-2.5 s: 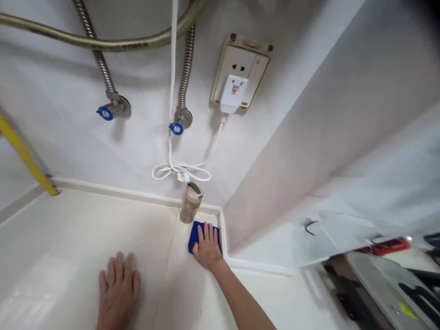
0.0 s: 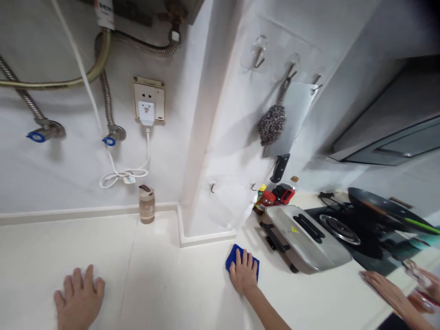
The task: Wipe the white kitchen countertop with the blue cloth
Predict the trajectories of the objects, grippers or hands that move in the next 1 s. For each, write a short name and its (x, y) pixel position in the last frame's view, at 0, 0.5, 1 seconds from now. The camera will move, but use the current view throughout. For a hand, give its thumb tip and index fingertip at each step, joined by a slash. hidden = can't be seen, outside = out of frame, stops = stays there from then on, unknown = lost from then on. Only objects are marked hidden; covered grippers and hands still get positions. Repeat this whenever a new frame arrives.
blue cloth: (242, 263) (191, 282) outside
right hand: (234, 265)/(239, 252) (179, 294)/(185, 269) outside/(219, 318)

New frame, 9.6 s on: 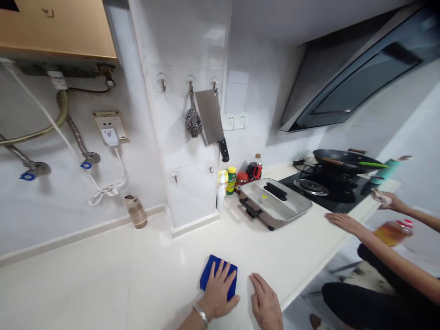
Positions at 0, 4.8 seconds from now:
blue cloth: (219, 278) (225, 298)
left hand: (233, 296)/(235, 271) (174, 279)/(170, 263)
right hand: (259, 296)/(253, 278) (230, 292)/(229, 289)

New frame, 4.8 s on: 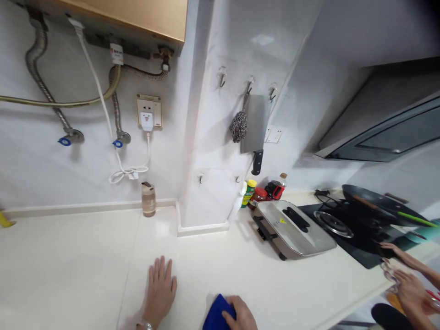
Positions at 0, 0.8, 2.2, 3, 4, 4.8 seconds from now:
blue cloth: (220, 315) (237, 264) outside (293, 309) outside hidden
left hand: (172, 278)/(171, 260) (173, 279)/(172, 258) (148, 292)/(146, 276) unknown
right hand: (227, 310)/(226, 306) (234, 266)/(234, 252) outside/(205, 317) (289, 315)/(284, 292) outside unknown

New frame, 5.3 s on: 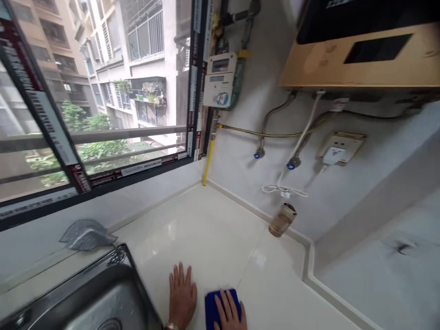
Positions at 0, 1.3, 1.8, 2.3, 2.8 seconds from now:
blue cloth: hidden (177, 286) (193, 229) (191, 210) (139, 234)
left hand: (192, 284)/(192, 266) (149, 275)/(148, 262) (148, 263)/(141, 255) (150, 262)/(142, 252) (149, 265)/(143, 256)

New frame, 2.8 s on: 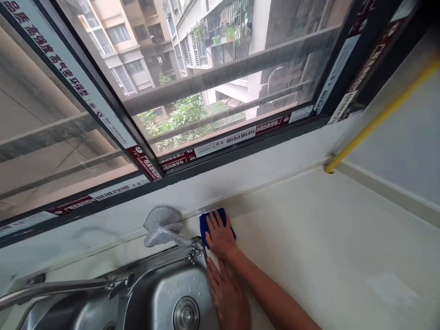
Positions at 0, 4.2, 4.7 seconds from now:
blue cloth: (215, 227) outside outside
left hand: (228, 278)/(219, 260) outside outside
right hand: (206, 232)/(207, 215) outside unknown

